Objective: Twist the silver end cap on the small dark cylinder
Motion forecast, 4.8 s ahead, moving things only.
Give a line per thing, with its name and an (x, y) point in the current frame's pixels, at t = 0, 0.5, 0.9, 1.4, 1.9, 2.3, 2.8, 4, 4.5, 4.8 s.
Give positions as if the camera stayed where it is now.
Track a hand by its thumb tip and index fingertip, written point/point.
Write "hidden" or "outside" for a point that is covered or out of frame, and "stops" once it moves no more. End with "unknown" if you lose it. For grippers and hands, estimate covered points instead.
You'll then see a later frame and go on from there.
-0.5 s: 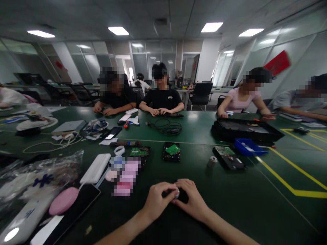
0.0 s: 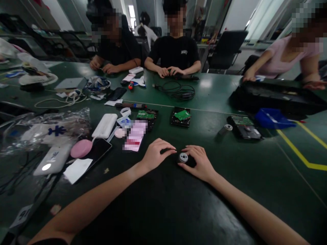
left hand: (176, 152)/(177, 150) (172, 158)/(173, 156) (187, 156)/(189, 156) (182, 161)/(189, 140) (183, 159)/(190, 151) (175, 150)/(181, 139) (167, 153)/(174, 144) (184, 162)/(192, 142) (182, 157)/(187, 145) (183, 152)/(187, 149)

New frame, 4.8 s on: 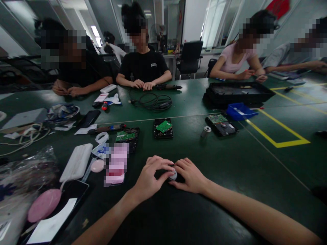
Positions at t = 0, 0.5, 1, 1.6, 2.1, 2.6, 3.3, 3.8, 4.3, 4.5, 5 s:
left hand: (170, 171)/(173, 168) (156, 168)/(161, 156) (173, 174)/(174, 171) (173, 176)/(177, 170) (172, 178)/(177, 168) (173, 175)/(176, 167) (151, 165)/(157, 158) (154, 165)/(160, 160) (166, 167)/(169, 167) (170, 174)/(173, 175) (172, 176)/(174, 180)

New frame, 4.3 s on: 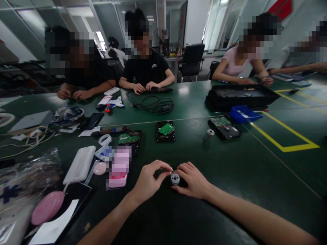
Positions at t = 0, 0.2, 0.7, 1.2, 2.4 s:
left hand: (169, 171)/(171, 171) (173, 178)/(176, 180) (174, 180)/(177, 185) (179, 189)/(180, 191) (153, 168)/(158, 160)

